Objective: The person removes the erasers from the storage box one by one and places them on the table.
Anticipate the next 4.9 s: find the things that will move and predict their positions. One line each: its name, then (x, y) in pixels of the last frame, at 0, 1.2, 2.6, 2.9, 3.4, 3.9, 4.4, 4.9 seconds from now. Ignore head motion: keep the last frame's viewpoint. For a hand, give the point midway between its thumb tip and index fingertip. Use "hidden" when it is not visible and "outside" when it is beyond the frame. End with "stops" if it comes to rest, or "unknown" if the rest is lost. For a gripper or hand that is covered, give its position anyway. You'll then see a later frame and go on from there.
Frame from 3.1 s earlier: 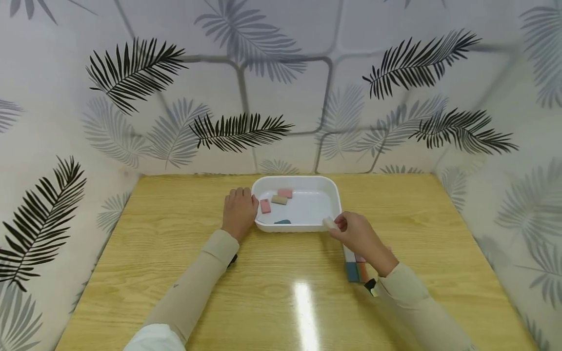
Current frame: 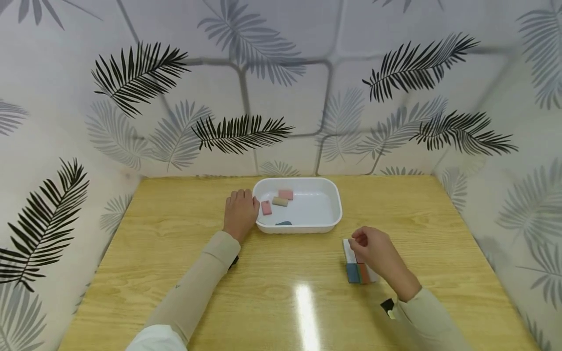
tan eraser: (280, 202) (279, 201) (284, 202) (294, 203) (322, 209) (352, 225) (378, 250) (386, 270)
right hand: (346, 235) (287, 204) (289, 203) (299, 203) (325, 211) (353, 227) (375, 249) (383, 269)

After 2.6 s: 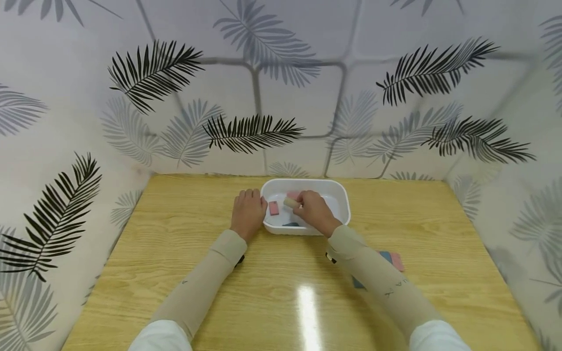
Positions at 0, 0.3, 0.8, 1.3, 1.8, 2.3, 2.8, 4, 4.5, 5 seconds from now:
tan eraser: (292, 203) (302, 204) (330, 211) (361, 229) (386, 255) (394, 275) (393, 283) (388, 278) stops
right hand: (297, 204) (307, 204) (333, 213) (362, 230) (383, 254) (391, 274) (389, 282) (384, 275) (374, 252) (338, 225)

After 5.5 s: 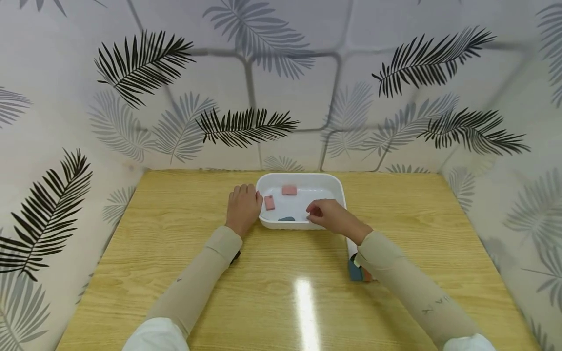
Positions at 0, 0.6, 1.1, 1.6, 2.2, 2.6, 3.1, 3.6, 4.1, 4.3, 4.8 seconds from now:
blue eraser: (287, 219) (287, 219) (287, 219) (285, 218) (287, 213) (297, 209) (323, 205) (349, 224) (376, 243) (384, 248) (391, 265)
right hand: (308, 213) (298, 214) (292, 215) (291, 215) (293, 211) (302, 208) (327, 206) (349, 225) (375, 242) (381, 248) (389, 263)

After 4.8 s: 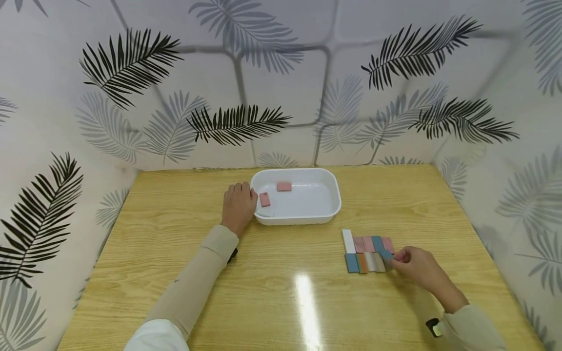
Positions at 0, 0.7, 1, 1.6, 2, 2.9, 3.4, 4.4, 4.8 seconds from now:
pink eraser: (284, 186) (284, 186) (284, 186) (284, 186) (284, 186) (284, 186) (283, 186) (283, 192) (297, 193)
right hand: (385, 255) (383, 259) (383, 259) (364, 236) (318, 210) (290, 191) (288, 189) (288, 193) (303, 194)

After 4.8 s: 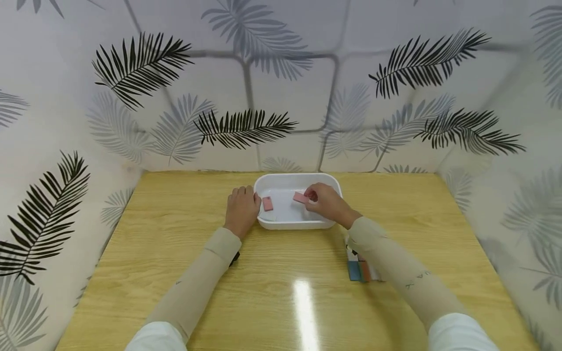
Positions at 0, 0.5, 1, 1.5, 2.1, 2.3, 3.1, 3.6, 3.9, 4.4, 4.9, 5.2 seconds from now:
pink eraser: (301, 198) (331, 202) (360, 217) (368, 234) (362, 238) stops
right hand: (307, 199) (333, 203) (359, 217) (367, 231) (361, 231) (360, 231) (357, 225) (330, 214) (311, 212) (283, 213) (273, 213) (273, 213)

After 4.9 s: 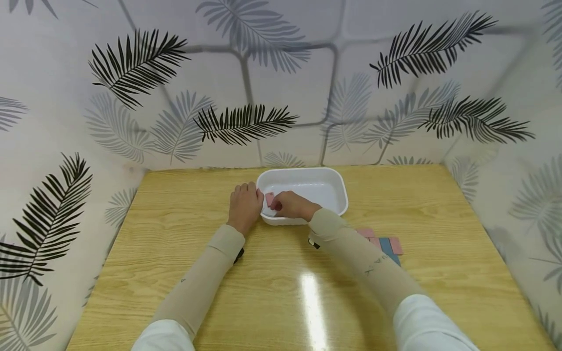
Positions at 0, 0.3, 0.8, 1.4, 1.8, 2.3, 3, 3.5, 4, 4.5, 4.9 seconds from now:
white eraser: (270, 212) (271, 212) (277, 207) (304, 201) (337, 206) (375, 220) (389, 232) (383, 232) stops
right hand: (276, 210) (276, 209) (283, 204) (307, 202) (337, 205) (372, 217) (383, 227) (379, 227) (378, 227) (363, 207) (325, 200)

